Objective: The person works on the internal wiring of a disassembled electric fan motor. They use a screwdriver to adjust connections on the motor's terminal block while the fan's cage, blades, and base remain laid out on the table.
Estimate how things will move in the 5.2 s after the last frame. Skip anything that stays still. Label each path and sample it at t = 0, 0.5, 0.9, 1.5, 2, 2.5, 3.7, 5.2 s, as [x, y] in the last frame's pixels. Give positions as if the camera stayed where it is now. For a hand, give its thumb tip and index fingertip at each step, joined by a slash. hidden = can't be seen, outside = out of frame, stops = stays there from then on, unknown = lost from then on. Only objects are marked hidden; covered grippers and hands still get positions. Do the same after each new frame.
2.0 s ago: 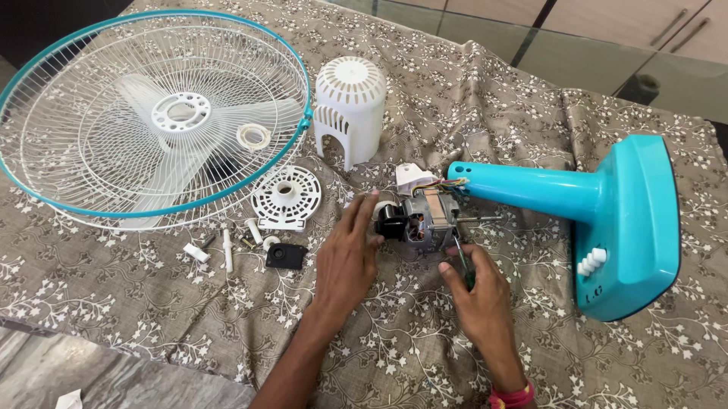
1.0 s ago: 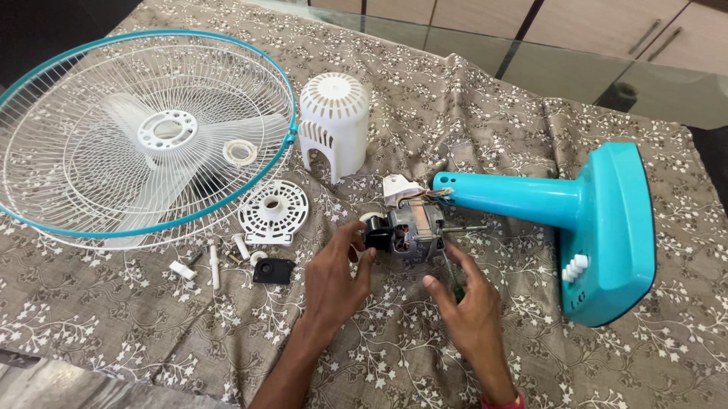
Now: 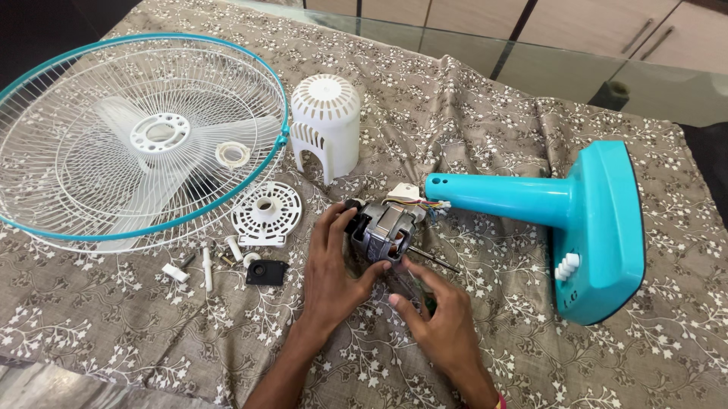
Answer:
grey metal fan motor: [384, 231] [385, 232] [377, 234] [366, 234] [360, 238] [362, 239] [369, 200] [366, 204]
green-handled screwdriver: [427, 301] [462, 282] [446, 285] [437, 301] [402, 335] [466, 274] [454, 239] [460, 253]
white plastic motor bracket: [405, 195] [406, 195] [408, 200] [415, 218] [416, 255] [418, 257] [411, 235] [428, 257]
left hand: [390, 268]/[350, 208] [393, 271]/[342, 204] [400, 275]/[326, 198] [378, 264]/[339, 209] [340, 268]/[350, 211] [345, 266]/[349, 219] [338, 215]/[357, 179] [422, 246]/[431, 236]
right hand: [393, 299]/[405, 262] [431, 270]/[447, 255] [429, 279]/[431, 261] [414, 301]/[404, 273] [367, 361]/[362, 281] [438, 272]/[438, 263] [433, 246]/[428, 249] [445, 247]/[442, 261]

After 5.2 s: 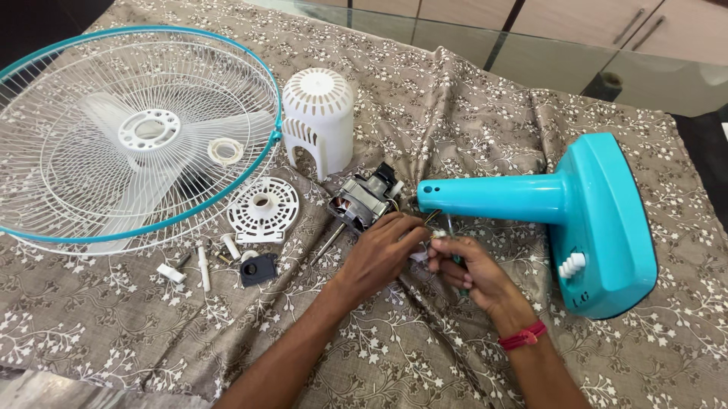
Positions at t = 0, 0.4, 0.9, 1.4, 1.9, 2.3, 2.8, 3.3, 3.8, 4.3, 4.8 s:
green-handled screwdriver: [454, 248] [464, 230] [463, 233] [467, 229] [446, 238] [446, 235] [454, 222] [467, 227] [450, 204] [435, 213] [433, 212]
white plastic motor bracket: [422, 252] [420, 245] [417, 244] [407, 254] hidden hidden hidden hidden hidden hidden hidden
left hand: [416, 243]/[425, 232] [422, 252]/[420, 231] [425, 266]/[415, 233] [423, 259]/[414, 243] [406, 248]/[415, 229] [407, 258]/[402, 234] [406, 250]/[403, 240] [403, 256]/[407, 242] stops
right hand: [439, 242]/[436, 256] [442, 226]/[443, 227] [439, 238]/[435, 242] [444, 230]/[440, 236] [434, 239]/[437, 238] [431, 233]/[440, 236] [446, 232]/[445, 205] [452, 229]/[456, 217] [457, 191]/[463, 183] [436, 203]/[439, 192] [433, 204]/[436, 191]

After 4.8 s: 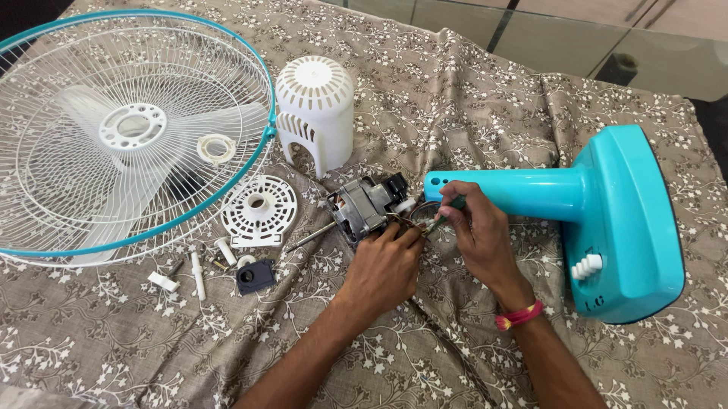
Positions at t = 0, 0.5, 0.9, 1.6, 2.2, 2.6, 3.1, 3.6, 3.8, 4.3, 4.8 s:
green-handled screwdriver: [441, 215] [440, 215] [435, 210] [434, 212] [439, 211] [442, 217] [431, 215] [428, 207] [431, 209] [443, 228] [455, 221]
left hand: [407, 259]/[410, 245] [406, 259]/[409, 244] [407, 257]/[411, 243] [437, 236]/[430, 210] [429, 232]/[430, 220] [430, 230]/[434, 225] [429, 234]/[432, 225] [432, 228]/[419, 219] [428, 227]/[421, 217] [410, 229]/[421, 217] [418, 231]/[426, 224]
right hand: [441, 205]/[444, 191] [434, 207]/[437, 189] [422, 214]/[426, 186] [428, 209]/[428, 183] [464, 183]/[420, 154] [484, 97]/[461, 6] [430, 161]/[392, 132] [436, 196]/[428, 185] [429, 222]/[428, 201] [434, 241]/[445, 237] [438, 230]/[439, 230]

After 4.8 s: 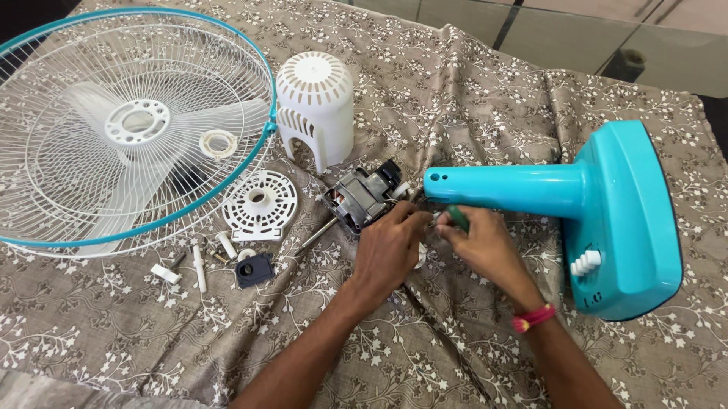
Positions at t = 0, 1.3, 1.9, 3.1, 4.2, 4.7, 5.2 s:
green-handled screwdriver: [456, 217] [471, 219] [463, 222] [454, 225] [464, 240] [459, 247] [459, 248]

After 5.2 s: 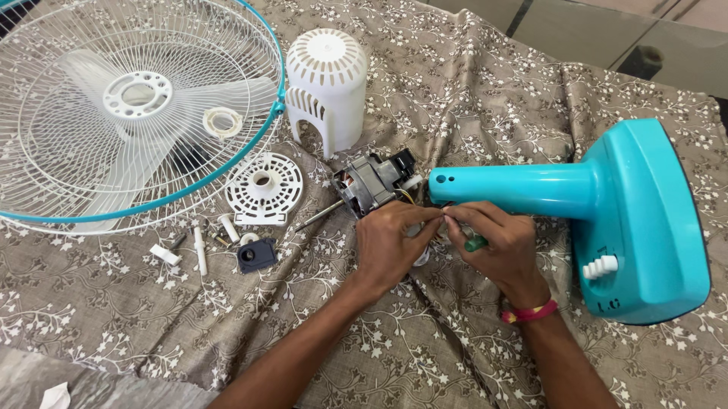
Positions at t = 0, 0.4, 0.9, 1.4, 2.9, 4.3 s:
green-handled screwdriver: [474, 243] [470, 240] [464, 236] [473, 226] [487, 224] [494, 219]

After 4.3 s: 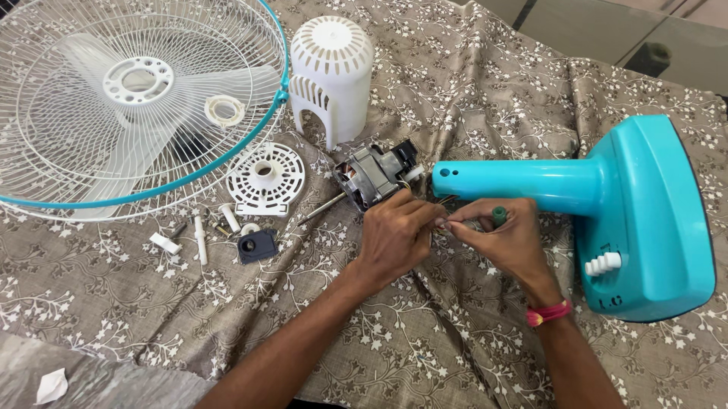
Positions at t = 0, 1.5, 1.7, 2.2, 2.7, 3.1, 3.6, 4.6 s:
green-handled screwdriver: [498, 216] [474, 224] [471, 224] [466, 223] [466, 222] [489, 189] [472, 201] [462, 199]
left hand: [433, 215]/[438, 216] [441, 238]/[438, 220] [429, 225]/[435, 217] [425, 222]/[432, 213] [420, 224]/[430, 209] [414, 228]/[427, 207] [415, 231]/[428, 199] [409, 235]/[420, 213]
right hand: [452, 223]/[453, 218] [453, 233]/[454, 224] [452, 232]/[451, 221] [448, 229]/[448, 216] [448, 223]/[452, 214] [478, 192]/[466, 188] [480, 189]/[479, 180] [462, 192]/[471, 185]

